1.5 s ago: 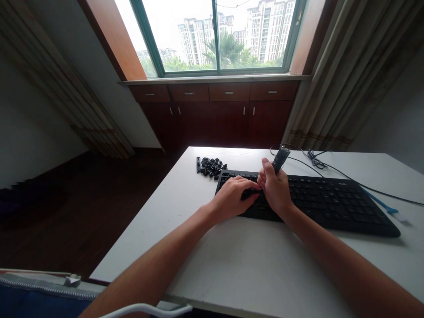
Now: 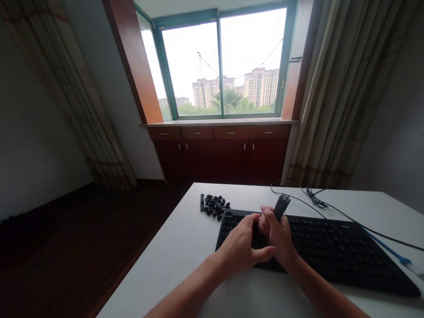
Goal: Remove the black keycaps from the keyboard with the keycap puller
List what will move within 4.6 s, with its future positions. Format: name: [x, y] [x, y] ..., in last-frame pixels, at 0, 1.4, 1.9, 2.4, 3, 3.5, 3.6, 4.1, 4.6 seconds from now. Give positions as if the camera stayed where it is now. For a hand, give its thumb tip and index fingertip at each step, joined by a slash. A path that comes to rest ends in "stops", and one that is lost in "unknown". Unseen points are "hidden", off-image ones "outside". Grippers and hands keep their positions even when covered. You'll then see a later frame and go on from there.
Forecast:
black keycap puller: [279, 211] [286, 209] [285, 207] [276, 207] [265, 219] [276, 216] [276, 217] [282, 213] [280, 206]
left hand: [277, 253]/[264, 216] [226, 205]/[223, 203] [216, 204]/[215, 205] [262, 241]/[262, 239] [278, 255]/[271, 220] [282, 240]/[270, 215] [282, 240]/[270, 214] [289, 250]/[269, 212] [288, 265]/[261, 215]
right hand: [261, 206]/[271, 227] [268, 204]/[278, 223] [267, 203]/[277, 221] [262, 207]/[269, 224] [254, 219]/[259, 233] [260, 214]/[267, 232] [260, 214]/[268, 231] [264, 209]/[273, 230] [263, 203]/[271, 224]

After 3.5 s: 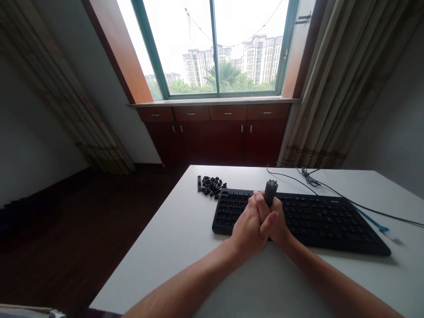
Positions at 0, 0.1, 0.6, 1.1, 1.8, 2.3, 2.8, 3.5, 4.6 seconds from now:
black keycap puller: [270, 194] [270, 195] [276, 191] [274, 185] [268, 186] [261, 193] [272, 192] [300, 198] [299, 196]
black keycap: hidden hidden hidden hidden hidden hidden hidden [270, 255] [255, 198]
left hand: [275, 215]/[264, 194] [274, 215]/[264, 192] [280, 223]/[264, 191] [278, 235]/[255, 194] [279, 232]/[251, 190] [279, 215]/[264, 194] [274, 212]/[266, 190] [277, 266]/[266, 252] [256, 204]/[258, 198]
right hand: [254, 193]/[261, 208] [255, 192]/[262, 208] [259, 188]/[266, 207] [258, 183]/[265, 201] [256, 182]/[254, 197] [247, 191]/[253, 205] [255, 189]/[262, 207] [281, 191]/[290, 211] [280, 192]/[290, 211]

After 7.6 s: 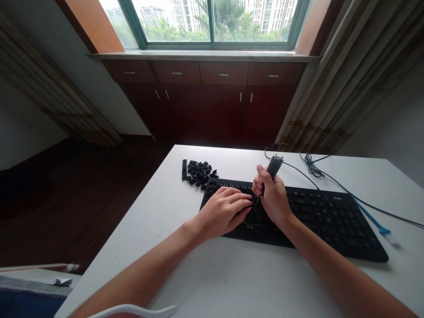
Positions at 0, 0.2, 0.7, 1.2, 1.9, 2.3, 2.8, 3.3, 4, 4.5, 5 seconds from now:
black keycap puller: [271, 171] [267, 170] [258, 179] [269, 178] [285, 169] [285, 169] [282, 170] [284, 166] [270, 171] [279, 170] [296, 167]
black keycap: hidden hidden hidden hidden hidden [247, 208] [205, 170] hidden hidden hidden hidden
left hand: [249, 209]/[254, 205] [252, 211]/[253, 194] [276, 215]/[262, 182] [272, 212]/[263, 179] [258, 220]/[254, 193] [251, 215]/[249, 206] [206, 170]/[205, 167] [231, 189]/[234, 181] [280, 204]/[266, 172] [280, 198]/[270, 171] [276, 218]/[268, 177]
right hand: [258, 166]/[263, 183] [254, 167]/[259, 187] [244, 180]/[250, 194] [254, 177]/[258, 194] [266, 166]/[272, 184] [265, 167]/[271, 184] [263, 168]/[267, 181] [272, 159]/[272, 176] [254, 172]/[257, 187] [263, 170]/[268, 186] [277, 162]/[280, 182]

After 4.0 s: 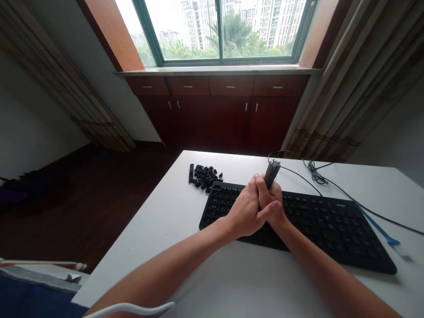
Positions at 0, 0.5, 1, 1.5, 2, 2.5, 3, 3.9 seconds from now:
black keycap puller: [270, 176] [278, 175] [294, 172] [299, 170] [289, 169] [293, 168] [314, 168] [315, 169]
black keycap: hidden hidden hidden [255, 206] [226, 176] stops
left hand: [278, 207]/[266, 176] [278, 201]/[270, 176] [276, 221]/[268, 182] [255, 208]/[258, 206] [229, 177]/[229, 177] [249, 181]/[250, 173] [275, 211]/[275, 196] [280, 198]/[284, 198]
right hand: [254, 176]/[258, 191] [262, 174]/[267, 190] [276, 167]/[280, 186] [281, 166]/[285, 184] [271, 166]/[276, 181] [279, 166]/[281, 164] [302, 165]/[304, 171] [304, 166]/[306, 175]

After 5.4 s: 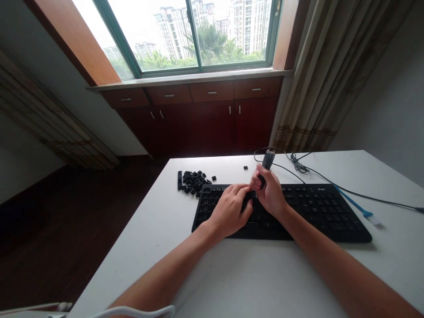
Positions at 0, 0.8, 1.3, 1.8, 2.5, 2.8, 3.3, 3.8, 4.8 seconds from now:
black keycap puller: [266, 165] [265, 165] [261, 167] [268, 162] [261, 164] [258, 170] [270, 165] [280, 156] [278, 164]
left hand: [253, 200]/[256, 190] [252, 205]/[251, 179] [277, 193]/[258, 171] [280, 207]/[258, 173] [279, 209]/[252, 172] [280, 209]/[256, 172] [278, 210]/[258, 171] [244, 203]/[248, 202] [234, 176]/[235, 175]
right hand: [259, 164]/[262, 175] [255, 162]/[257, 180] [247, 168]/[252, 181] [253, 165]/[262, 183] [248, 164]/[252, 177] [244, 172]/[251, 185] [255, 163]/[260, 184] [262, 153]/[271, 171] [268, 159]/[272, 174]

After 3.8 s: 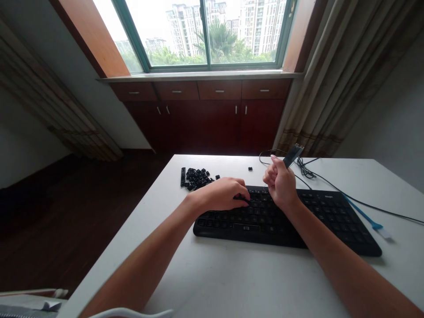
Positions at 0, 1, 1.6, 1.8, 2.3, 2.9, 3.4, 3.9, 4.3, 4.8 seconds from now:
black keycap puller: [289, 159] [287, 167] [269, 172] [273, 173] [290, 167] [292, 163] [293, 157] [284, 159] [288, 164] [290, 169]
black keycap: [248, 200] hidden [227, 176] [227, 176] [227, 176] hidden hidden hidden hidden hidden
black keycap: hidden hidden hidden hidden hidden [244, 178] [224, 174] [219, 175] stops
left hand: [249, 205]/[252, 204] [239, 177]/[240, 175] [294, 217]/[271, 175] [295, 213]/[269, 173] [286, 216]/[271, 178] [244, 180]/[246, 180] [225, 174]/[226, 176] [262, 185]/[259, 173] [282, 215]/[277, 189] [268, 212]/[272, 180]
right hand: [271, 155]/[279, 174] [277, 162]/[279, 178] [257, 171]/[263, 186] [259, 173]/[264, 187] [271, 167]/[278, 185] [273, 162]/[282, 178] [278, 156]/[282, 171] [274, 159]/[277, 168] [277, 159]/[282, 176] [280, 164]/[281, 180]

